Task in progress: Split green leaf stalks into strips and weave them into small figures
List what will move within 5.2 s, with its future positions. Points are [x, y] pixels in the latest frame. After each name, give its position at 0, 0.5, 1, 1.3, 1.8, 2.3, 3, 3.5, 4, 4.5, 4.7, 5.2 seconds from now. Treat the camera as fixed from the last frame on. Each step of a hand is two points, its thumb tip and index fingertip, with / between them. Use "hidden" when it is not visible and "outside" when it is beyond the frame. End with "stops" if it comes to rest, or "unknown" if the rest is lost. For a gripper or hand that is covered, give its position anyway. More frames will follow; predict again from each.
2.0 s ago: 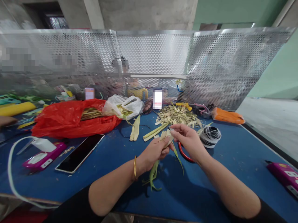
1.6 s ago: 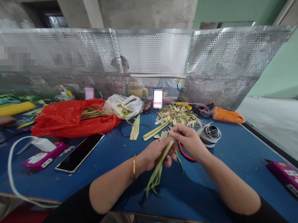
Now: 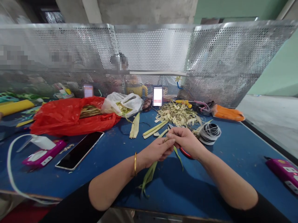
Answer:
bundle of green leaf strips: [155, 163] [157, 161] [156, 162] [157, 161] [159, 153] [179, 126] [158, 134] [152, 144] [161, 145] [167, 141] [161, 136] [169, 137]
narrow split-off leaf strip: hidden hidden hidden hidden hidden hidden hidden hidden hidden [144, 156] [150, 151] [150, 151]
left hand: [177, 139]/[170, 149] [176, 138]/[167, 146] [173, 134]/[168, 146] [174, 136]/[170, 144] [175, 138]/[171, 146] [168, 130]/[164, 140] [162, 130]/[163, 135] [156, 126]/[156, 130] [161, 138]/[160, 138] [167, 139]/[165, 148] [163, 134]/[162, 143] [169, 137]/[167, 146]
right hand: [166, 133]/[171, 140] [175, 126]/[164, 126] [170, 134]/[160, 129] [171, 129]/[164, 128] [174, 124]/[174, 130] [207, 106]/[207, 112] [159, 153]/[162, 158] [150, 174]/[154, 176] [165, 145]/[157, 136] [170, 141]/[175, 144] [179, 129]/[177, 124] [169, 139]/[172, 144]

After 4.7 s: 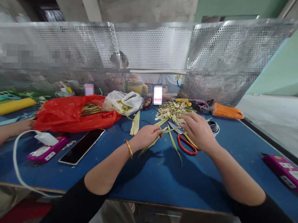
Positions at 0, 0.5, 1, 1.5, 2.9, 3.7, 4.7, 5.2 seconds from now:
bundle of green leaf strips: [161, 133] [168, 134] [167, 133] [162, 131] [157, 136] [144, 132] [140, 138] [143, 138]
red and yellow scissors: [184, 140] [184, 140] [184, 140] [184, 140] [184, 140] [180, 136] [151, 132] [151, 132]
spool of grey-white wire: [213, 128] [213, 128] [213, 128] [213, 128] [213, 128] [213, 128] [205, 135] [232, 144]
left hand: [163, 131]/[162, 139] [169, 134]/[166, 142] [163, 134]/[160, 141] [158, 121]/[159, 121] [165, 135]/[162, 140] [156, 132]/[154, 138] [152, 131]/[151, 138] [152, 131]/[150, 139]
right hand: [178, 125]/[176, 121] [169, 136]/[172, 140] [177, 130]/[180, 136] [177, 130]/[178, 135] [174, 132]/[173, 136] [184, 141]/[183, 132] [201, 127]/[211, 127] [221, 131]/[227, 126]

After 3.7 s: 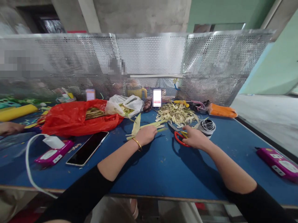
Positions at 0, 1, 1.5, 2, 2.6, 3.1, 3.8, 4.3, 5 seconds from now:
bundle of green leaf strips: [147, 132] [143, 138] [146, 137] [147, 139] [146, 141] [146, 141] [149, 141] [148, 144] [150, 157]
red and yellow scissors: [181, 134] [153, 132] stops
spool of grey-white wire: [207, 127] [202, 130] [226, 137] [216, 133] stops
pale leaf scrap: hidden hidden [205, 126] [192, 124] [181, 106] [180, 107] stops
left hand: [157, 132]/[156, 137] [154, 131]/[154, 138] [154, 131]/[153, 138] [155, 132]/[155, 140] [157, 135]/[156, 140] [157, 135]/[156, 141] [157, 136]/[156, 142] [163, 135]/[162, 140] [163, 143]/[162, 145]
right hand: [184, 139]/[183, 131] [199, 125]/[209, 125] [217, 129]/[222, 123] [186, 121]/[193, 124] [178, 103]/[180, 104] unknown

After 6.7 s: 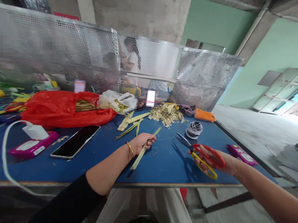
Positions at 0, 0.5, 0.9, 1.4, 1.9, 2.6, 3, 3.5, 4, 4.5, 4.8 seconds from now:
bundle of green leaf strips: [144, 149] [144, 150] [148, 144] [153, 144] [153, 146] [148, 145] [148, 144] [155, 145] [148, 137] [149, 136] [152, 136]
red and yellow scissors: [201, 155] [191, 150] [189, 156] [186, 157] stops
left hand: [155, 137]/[154, 140] [155, 138]/[154, 141] [162, 132]/[159, 136] [167, 134]/[165, 140] [168, 136]/[166, 140] [163, 133]/[163, 136] [163, 135]/[162, 138] [164, 144]/[163, 149] [158, 135]/[158, 138] [160, 131]/[159, 135] [158, 134]/[159, 139]
right hand: [197, 144]/[192, 154] [176, 143]/[181, 151] [178, 148]/[180, 147] [165, 130]/[165, 133] [164, 131]/[164, 134] [167, 130]/[169, 135] [171, 127]/[173, 132] [168, 131]/[170, 135] [165, 137]/[164, 141] [165, 135]/[166, 139] [163, 138]/[163, 144]

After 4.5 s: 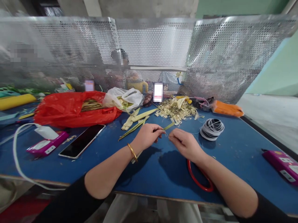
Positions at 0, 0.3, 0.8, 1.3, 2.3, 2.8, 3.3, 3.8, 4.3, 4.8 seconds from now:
bundle of green leaf strips: [153, 138] [156, 138] [161, 141] [152, 144] [158, 148] [154, 141] [153, 143] [151, 157] stops
left hand: [165, 131]/[164, 136] [164, 135]/[165, 141] [171, 141]/[172, 145] [165, 146]/[166, 150] [167, 147]/[168, 152] [165, 132]/[166, 136] [166, 136]/[165, 140] [164, 140]/[164, 143] [157, 130]/[159, 131] [165, 144]/[166, 140]
right hand: [171, 137]/[172, 142] [167, 142]/[168, 148] [175, 130]/[177, 134] [168, 140]/[171, 146] [170, 136]/[173, 141] [170, 132]/[171, 135] [171, 135]/[172, 141] stops

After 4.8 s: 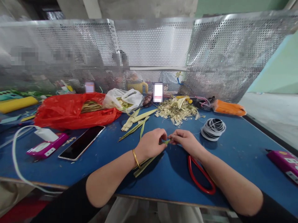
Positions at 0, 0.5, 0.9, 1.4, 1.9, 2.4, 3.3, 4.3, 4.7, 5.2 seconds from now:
bundle of green leaf strips: [151, 158] [150, 160] [149, 160] [147, 171] [148, 171] [149, 167] [146, 166] [150, 160] [150, 160] [150, 163]
left hand: [165, 145]/[166, 141] [170, 141]/[168, 143] [169, 136]/[166, 137] [170, 142]/[166, 146] [173, 146]/[168, 149] [169, 140]/[167, 144] [169, 142]/[166, 140] [165, 137]/[168, 138] [166, 139]/[168, 141] [169, 138]/[171, 138]
right hand: [170, 137]/[172, 141] [169, 138]/[172, 141] [168, 138]/[170, 142] [168, 138]/[171, 142] [168, 136]/[169, 140] [169, 140]/[170, 141] [170, 137]/[169, 134] [170, 137]/[169, 135] [169, 138]/[168, 136] [167, 142]/[167, 141]

